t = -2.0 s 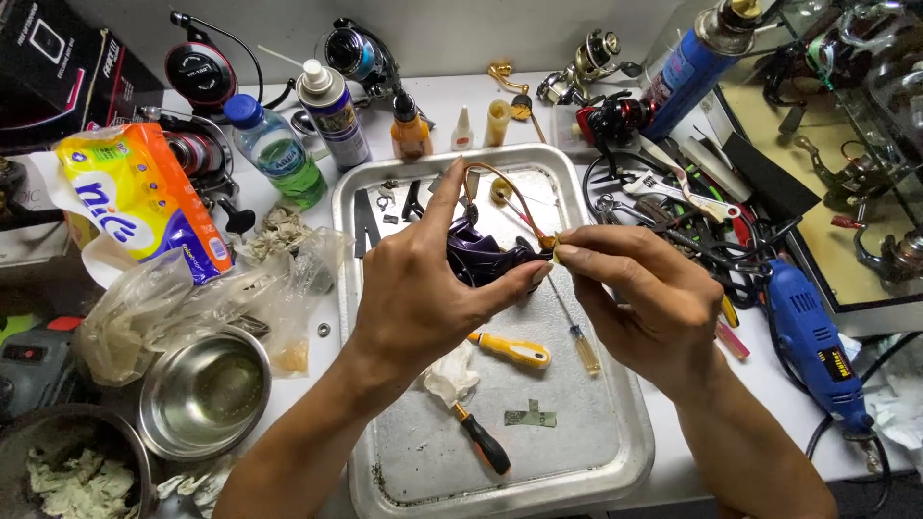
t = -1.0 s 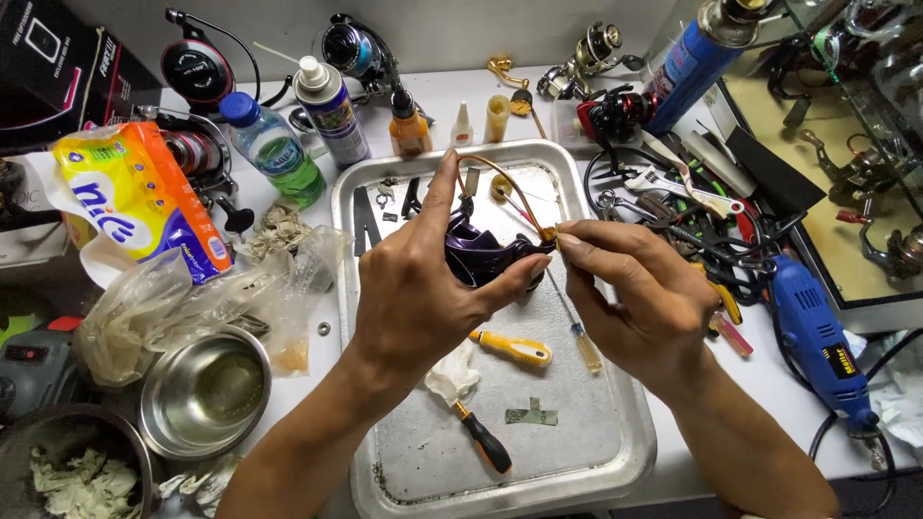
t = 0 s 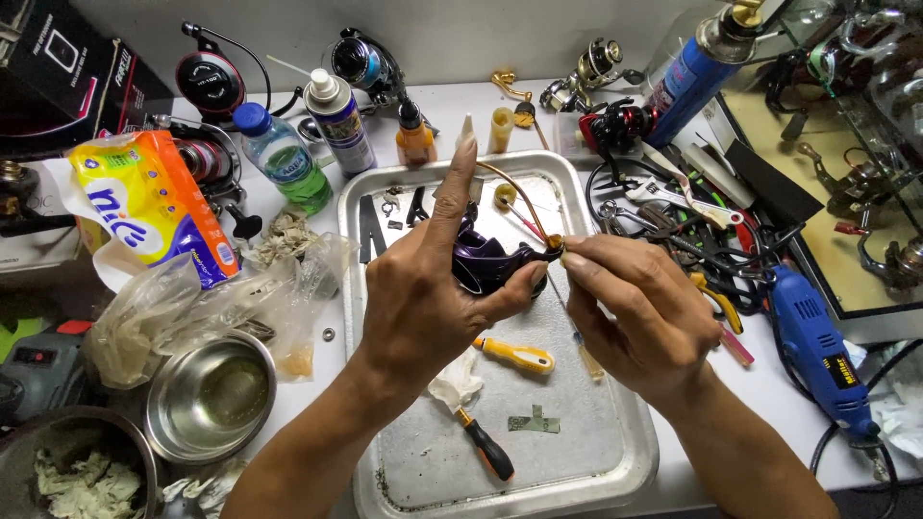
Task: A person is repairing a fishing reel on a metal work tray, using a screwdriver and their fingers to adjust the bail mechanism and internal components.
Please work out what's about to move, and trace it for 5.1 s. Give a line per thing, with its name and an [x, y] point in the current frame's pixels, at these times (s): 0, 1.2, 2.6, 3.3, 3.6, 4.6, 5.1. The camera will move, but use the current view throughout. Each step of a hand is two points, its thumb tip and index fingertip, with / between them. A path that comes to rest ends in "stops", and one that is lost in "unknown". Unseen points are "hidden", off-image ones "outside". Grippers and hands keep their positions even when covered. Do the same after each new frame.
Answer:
purple reel rotor with gold bail: [492, 258] [495, 257] [501, 266] [500, 265] [498, 265] [502, 262] [514, 259]
small folded sandpaper piece: [564, 251] [564, 261] [577, 263] [586, 265] [585, 266] [600, 269] [591, 287]
left hand: [542, 272]/[460, 149] [547, 270]/[462, 148] [553, 282]/[468, 154] [551, 287]/[471, 151] [548, 286]/[467, 150] [547, 283]/[472, 148] [562, 308]/[473, 140]
right hand: [571, 276]/[571, 261] [569, 285]/[570, 276] [585, 278]/[583, 268] [606, 284]/[599, 273] [602, 290]/[595, 278] [620, 262]/[620, 256] [603, 297]/[608, 286]

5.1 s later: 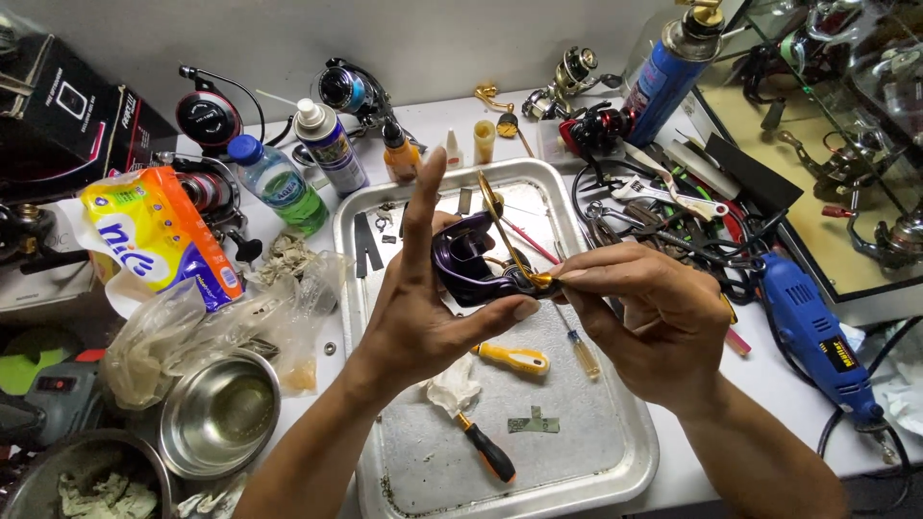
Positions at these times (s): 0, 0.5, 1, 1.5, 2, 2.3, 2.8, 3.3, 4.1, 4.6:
purple reel rotor with gold bail: [480, 262] [514, 290] [488, 287] [469, 279] [465, 284] stops
small folded sandpaper piece: [557, 284] [558, 308] [555, 294] [551, 263] [543, 263] [543, 261] [539, 265] [538, 263] [533, 275] [561, 250]
left hand: [530, 305]/[433, 156] [542, 348]/[511, 191] [537, 326]/[486, 198] [525, 302]/[457, 207] [523, 304]/[447, 210] [523, 305]/[451, 211] [519, 295]/[451, 206] [518, 294]/[453, 206] [511, 290]/[448, 204] [510, 293]/[449, 205]
right hand: [569, 293]/[571, 282] [572, 319]/[573, 297] [563, 306]/[571, 290] [568, 294]/[555, 275] [554, 291]/[541, 277] [556, 297]/[544, 277] [550, 293]/[538, 278] [549, 290]/[540, 271] [549, 303]/[534, 288] [574, 272]/[563, 260]

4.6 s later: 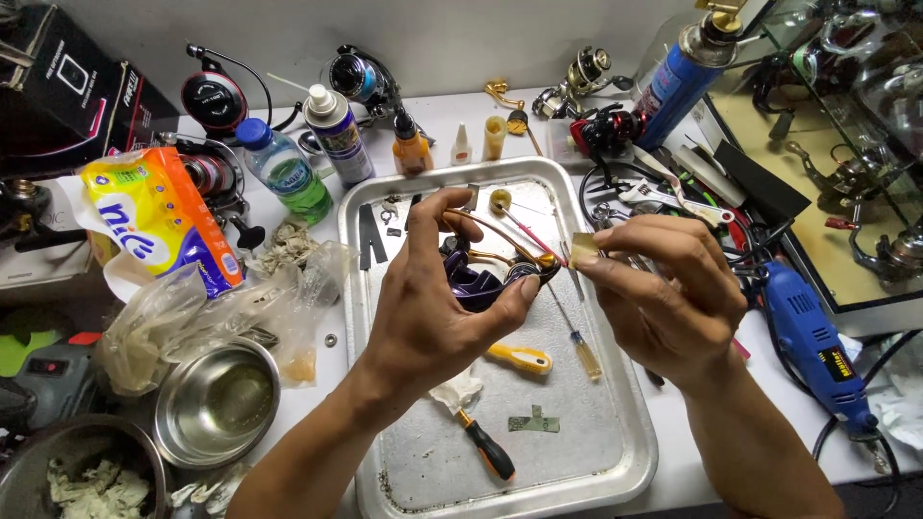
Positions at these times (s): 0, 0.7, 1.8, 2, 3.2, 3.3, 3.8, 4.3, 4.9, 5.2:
small folded sandpaper piece: [584, 249] [558, 268] [565, 253] [570, 255] [558, 279] [560, 280] [559, 280] [561, 281] [560, 278] [575, 260]
right hand: [595, 272]/[585, 259] [567, 297]/[560, 282] [580, 276]/[570, 264] [594, 268]/[584, 261] [579, 301]/[569, 286] [578, 306]/[569, 288] [577, 301]/[569, 286] [581, 305]/[571, 287] [578, 296]/[568, 285] [596, 271]/[595, 268]

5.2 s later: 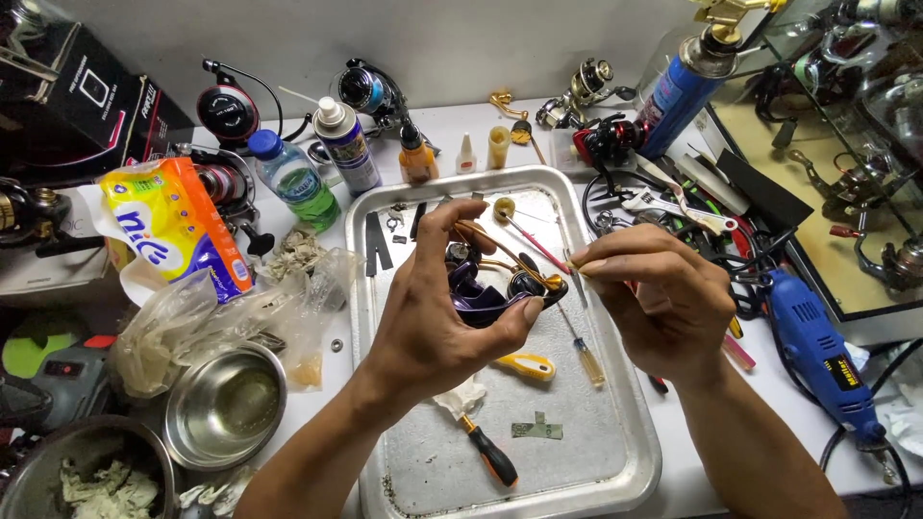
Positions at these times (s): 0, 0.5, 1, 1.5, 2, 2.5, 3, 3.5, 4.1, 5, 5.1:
purple reel rotor with gold bail: [483, 290] [483, 291] [479, 286] [477, 286] [478, 284] [476, 284] [479, 287] [492, 292] [514, 324] stops
small folded sandpaper piece: [574, 267] [566, 291] [561, 278] [559, 271] [562, 270] [570, 250] [563, 284] [573, 268] [570, 343] [555, 343] [557, 338]
left hand: [534, 311]/[482, 211] [530, 309]/[482, 208] [529, 304]/[480, 210] [526, 304]/[480, 211] [526, 301]/[477, 207] [526, 303]/[477, 209] [529, 306]/[482, 212] [534, 343]/[496, 217] [517, 342]/[484, 325] [520, 350]/[482, 341] [518, 350]/[484, 322]
right hand: [594, 278]/[593, 275] [588, 302]/[578, 298] [575, 301]/[566, 288] [580, 294]/[565, 280] [570, 295]/[562, 286] [590, 259]/[578, 255] [590, 298]/[570, 289] [585, 266]/[581, 256] [589, 341]/[584, 339] [589, 353]/[558, 346] [590, 360]/[560, 345]

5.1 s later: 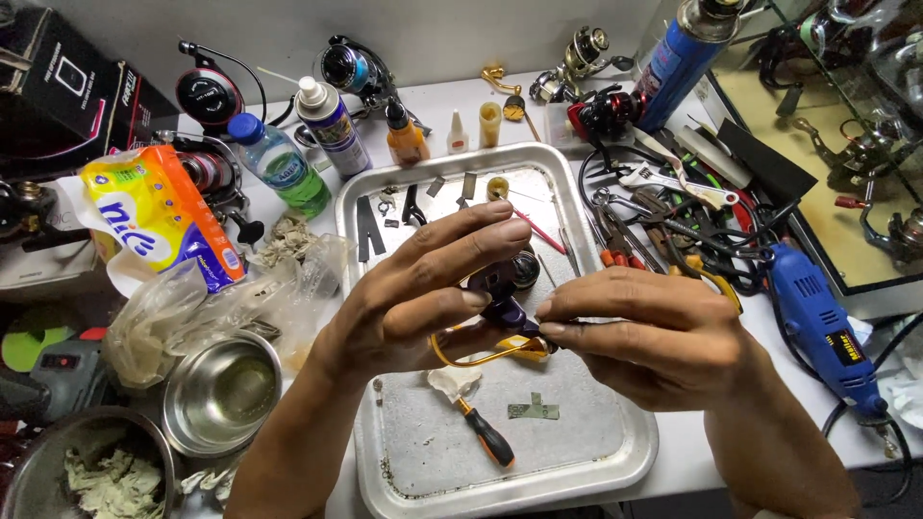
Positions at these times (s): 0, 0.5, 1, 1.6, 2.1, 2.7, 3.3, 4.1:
small folded sandpaper piece: [544, 321] [577, 304] [572, 300] [573, 310] [559, 305] [589, 300] [539, 310] [556, 317]
left hand: [503, 334]/[466, 306] [504, 318]/[440, 314] [494, 296]/[458, 341] [520, 362]/[517, 354] [545, 351]/[552, 346] [548, 342]/[543, 337] [523, 326]/[531, 269] [526, 333]/[522, 255]
right hand: [577, 343]/[547, 328] [595, 299]/[575, 295] [586, 300]/[577, 273] [580, 320]/[582, 296] [562, 313]/[559, 299] [589, 297]/[601, 273] [570, 322]/[537, 298] [562, 332]/[550, 302]

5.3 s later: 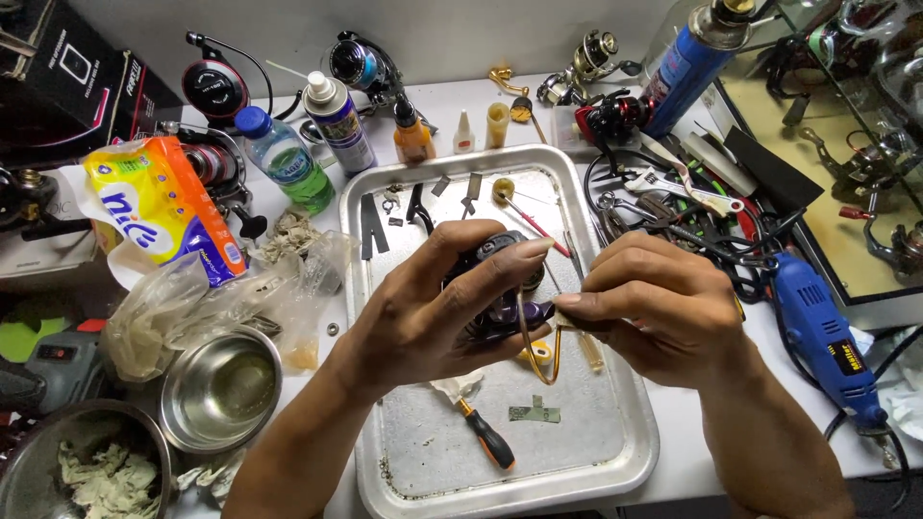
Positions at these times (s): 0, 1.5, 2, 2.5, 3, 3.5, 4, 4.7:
purple reel rotor with gold bail: [498, 296] [501, 297] [504, 300] [502, 317] [502, 326] [496, 316] stops
small folded sandpaper piece: [567, 313] [575, 289] [589, 296] [585, 322] [568, 342] [572, 330] [561, 332] [569, 326]
left hand: [537, 322]/[531, 248] [555, 316]/[514, 224] [554, 317]/[517, 226] [551, 349]/[544, 246] [546, 361]/[560, 260] [541, 355]/[546, 245] [544, 351]/[550, 252] [543, 349]/[544, 244]
right hand: [573, 318]/[563, 302] [575, 295]/[569, 273] [576, 301]/[578, 278] [586, 330]/[571, 316] [578, 348]/[554, 335] [577, 331]/[564, 325] [574, 329]/[544, 319] [570, 328]/[569, 320]

